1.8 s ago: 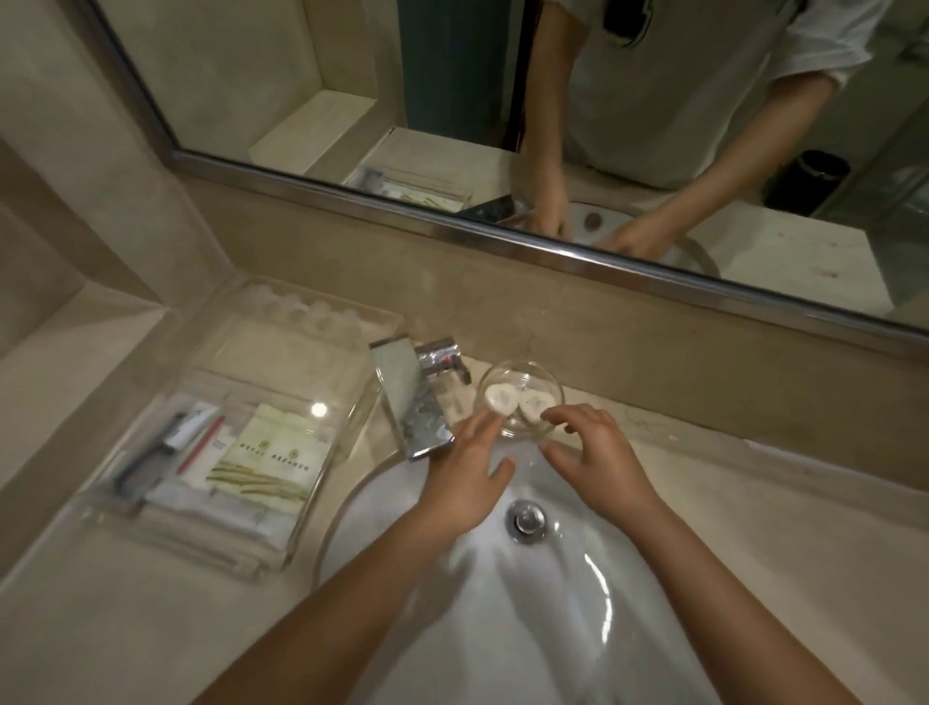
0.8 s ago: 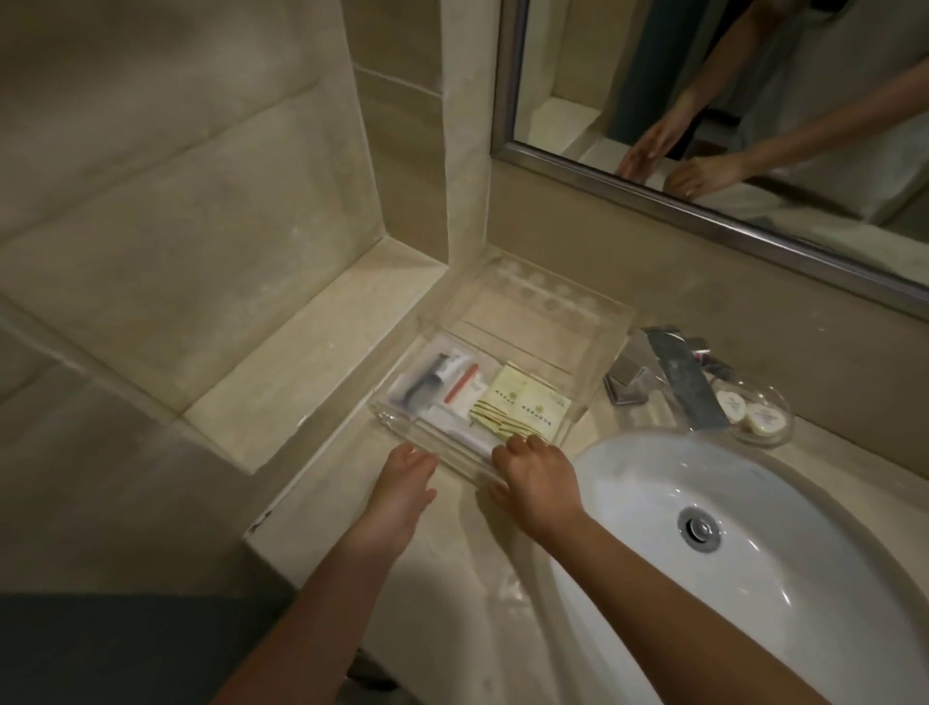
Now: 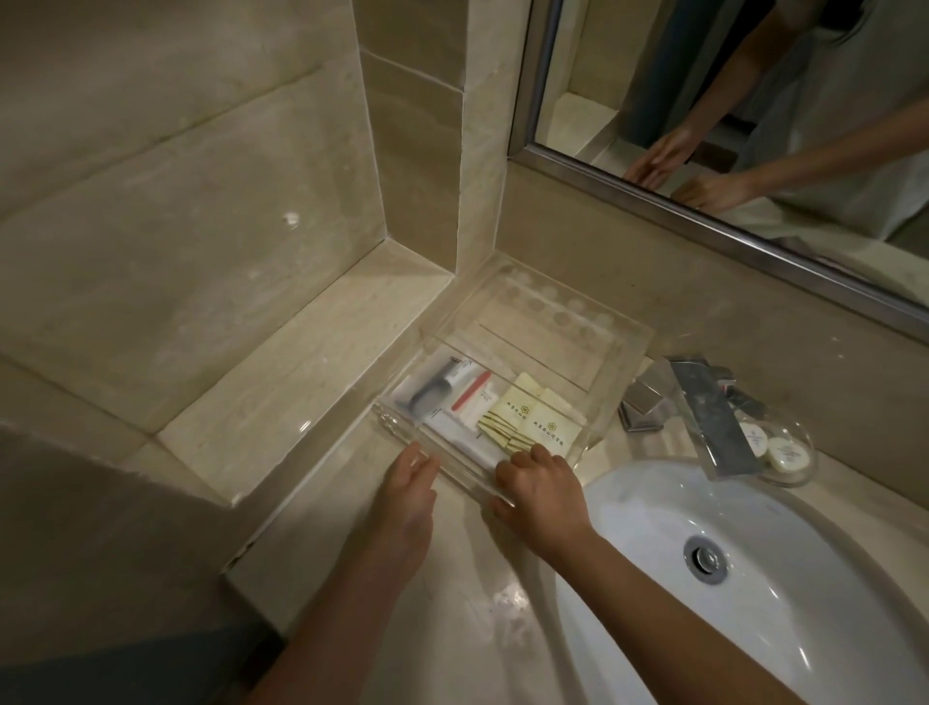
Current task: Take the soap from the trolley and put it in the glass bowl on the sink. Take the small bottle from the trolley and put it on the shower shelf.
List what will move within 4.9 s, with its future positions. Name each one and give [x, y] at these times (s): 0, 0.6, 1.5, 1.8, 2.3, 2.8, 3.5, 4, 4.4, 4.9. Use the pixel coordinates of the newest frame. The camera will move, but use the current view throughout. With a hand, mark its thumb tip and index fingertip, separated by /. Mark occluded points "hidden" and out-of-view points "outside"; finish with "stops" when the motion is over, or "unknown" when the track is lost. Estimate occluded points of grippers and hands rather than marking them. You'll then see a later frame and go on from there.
clear plastic toiletries tray: [483, 419] [534, 354] [541, 357] [541, 357] hidden hidden hidden hidden hidden hidden
left hand: [438, 459]/[429, 441] [481, 404]/[474, 390] [464, 535]/[464, 514] outside unknown
right hand: [502, 526]/[512, 506] [558, 438]/[565, 404] [527, 499]/[537, 503] outside unknown

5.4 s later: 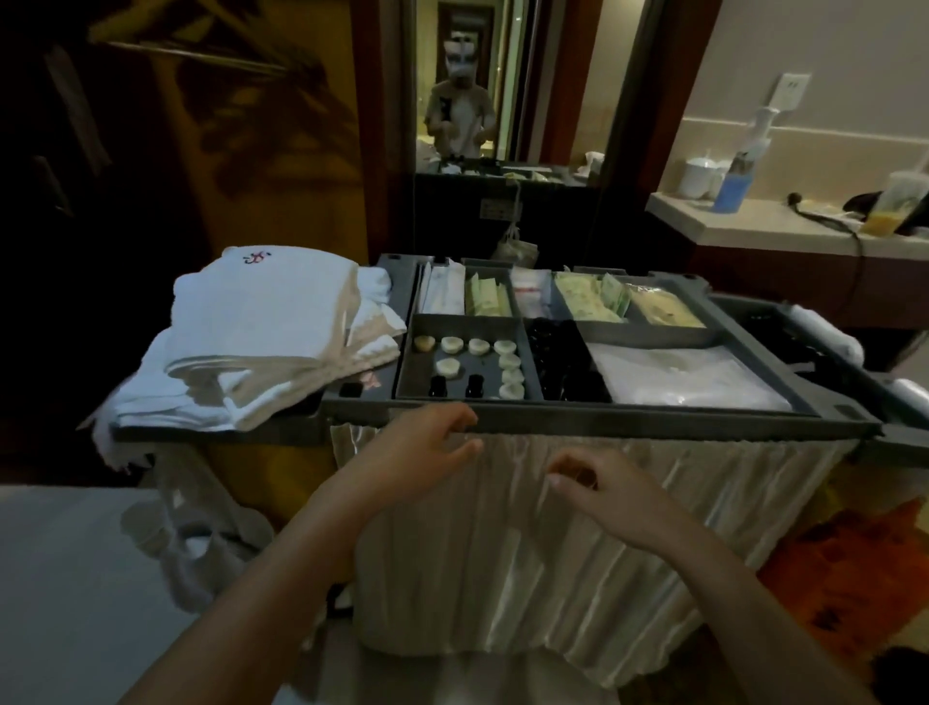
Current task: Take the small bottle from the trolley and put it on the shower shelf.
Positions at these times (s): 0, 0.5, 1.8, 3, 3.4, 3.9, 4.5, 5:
small dark bottle with grey label: [475, 387] hidden [507, 340] hidden hidden hidden hidden hidden
small dark bottle with pale blue label: hidden hidden [552, 331] outside hidden hidden hidden hidden
left hand: [485, 434]/[486, 412] [493, 349]/[481, 329] [498, 346]/[492, 339] unknown
right hand: [547, 477]/[541, 481] [559, 347]/[556, 342] [544, 323]/[539, 314] outside unknown

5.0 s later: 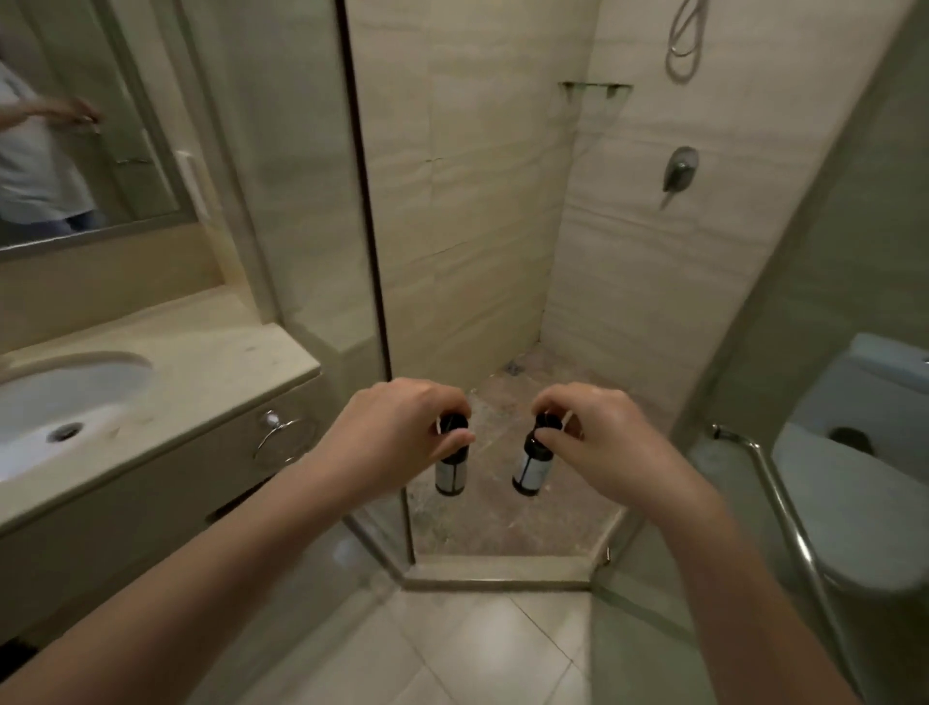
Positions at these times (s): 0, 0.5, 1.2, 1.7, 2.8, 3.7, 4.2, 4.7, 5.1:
small dark bottle with grey label: [451, 456] [528, 293] [576, 176] [565, 126] [595, 59] [589, 71] stops
small dark bottle with pale blue label: [536, 456] [593, 300] [611, 180] [605, 127] [619, 60] [604, 69] stops
left hand: [479, 430]/[470, 416] [545, 276]/[540, 274] [588, 161]/[582, 161] [572, 115]/[571, 116] [601, 43]/[598, 45] [599, 54]/[589, 57] stops
right hand: [537, 425]/[529, 416] [596, 281]/[593, 278] [612, 164]/[608, 163] [607, 116]/[604, 115] [618, 47]/[615, 46] [604, 57]/[601, 56] stops

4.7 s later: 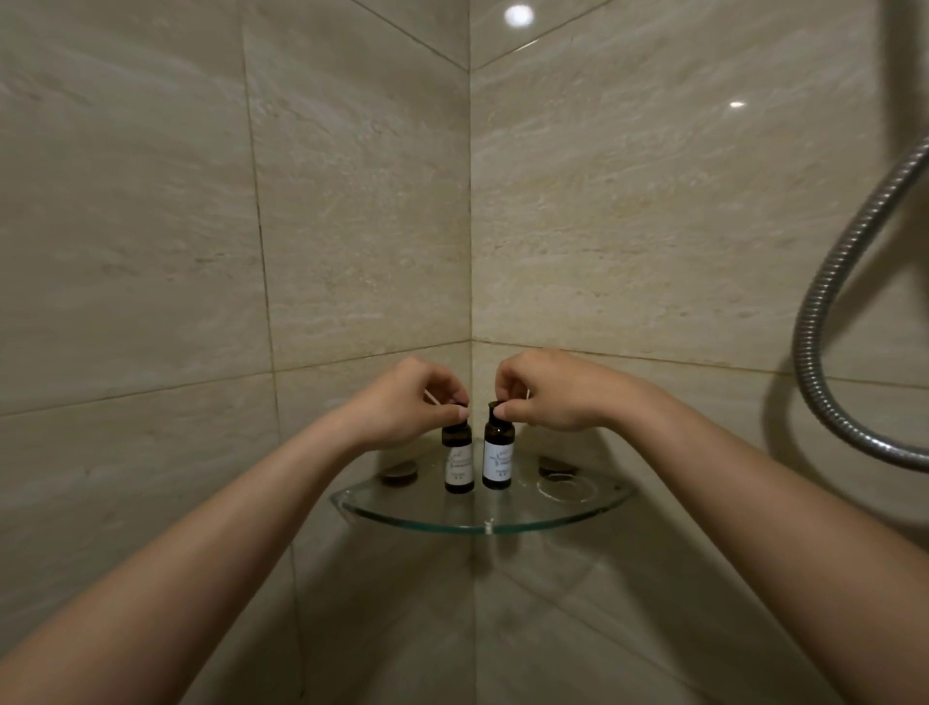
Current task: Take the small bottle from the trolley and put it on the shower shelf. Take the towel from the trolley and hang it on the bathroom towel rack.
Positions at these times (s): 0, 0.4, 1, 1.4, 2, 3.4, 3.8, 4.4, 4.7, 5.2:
left hand: [471, 407]/[474, 402] [475, 408]/[474, 393] [340, 571]/[324, 547] unknown
right hand: [490, 409]/[496, 405] [487, 409]/[485, 392] [385, 517]/[379, 509] unknown

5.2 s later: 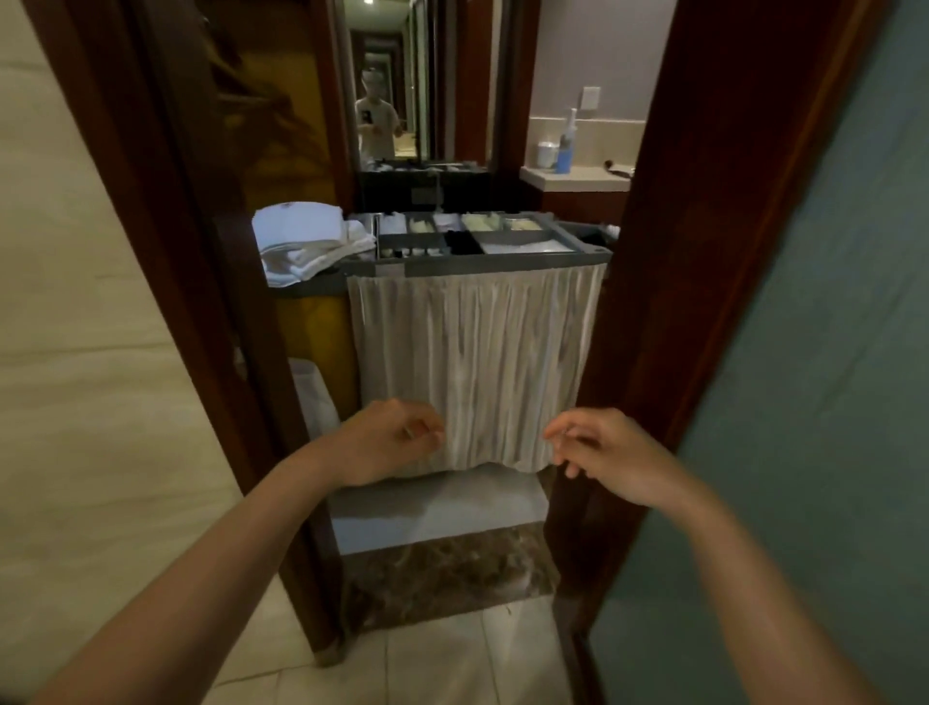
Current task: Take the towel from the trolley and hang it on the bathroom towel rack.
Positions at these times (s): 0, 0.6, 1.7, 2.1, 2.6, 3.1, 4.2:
white towel with red flower logo: [299, 225] [299, 225] [299, 225] [299, 225] [311, 222] [307, 212] [288, 163]
left hand: [445, 434]/[452, 446] [399, 270]/[403, 269] [324, 212]/[323, 214] [289, 209]/[273, 206] [280, 196]/[265, 202] [280, 183]/[278, 194] [243, 126]/[244, 125]
right hand: [550, 439]/[536, 440] [462, 274]/[453, 274] [362, 209]/[356, 210] [326, 203]/[328, 202] [333, 205]/[341, 205] [324, 198]/[323, 203] [293, 134]/[289, 148]

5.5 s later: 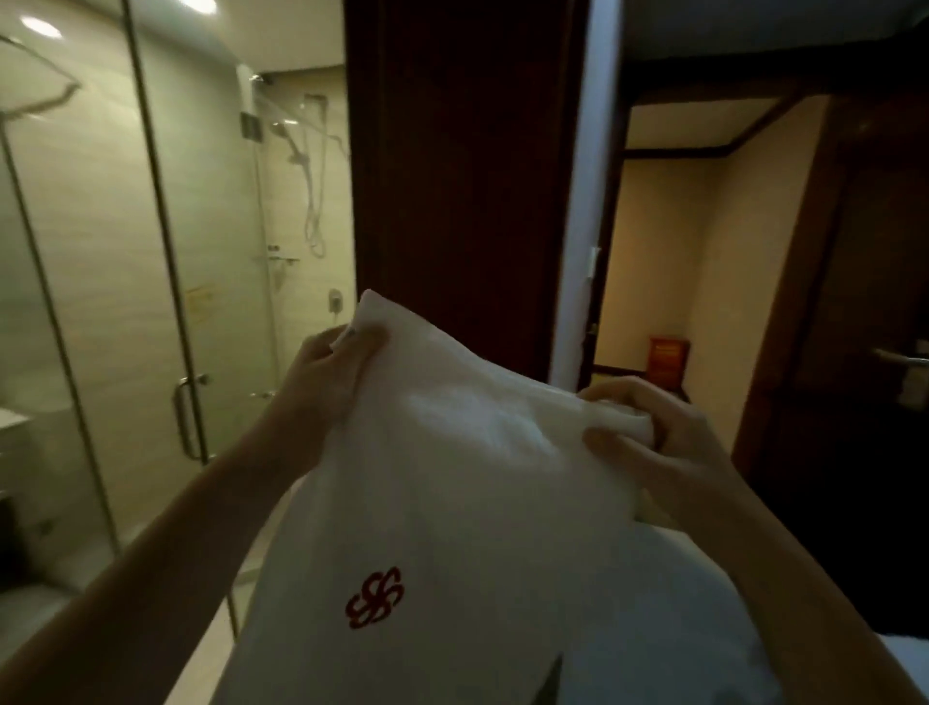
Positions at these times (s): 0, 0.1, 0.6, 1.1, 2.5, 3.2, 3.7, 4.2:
white towel with red flower logo: [443, 531] [348, 524] [111, 513] [172, 471] [345, 362] [390, 343] [417, 316] [417, 286]
left hand: [379, 318]/[404, 346] [304, 301]/[331, 333] [59, 332]/[83, 351] [59, 344]/[80, 357] [354, 305]/[351, 314] [382, 294]/[382, 301] [395, 279]/[396, 283] [401, 255]/[401, 259]
right hand: [581, 431]/[577, 405] [480, 424]/[483, 407] [209, 417]/[210, 407] [219, 345]/[224, 359] [381, 332]/[393, 336] [427, 308]/[427, 313] [442, 280]/[442, 284] [444, 258]/[441, 262]

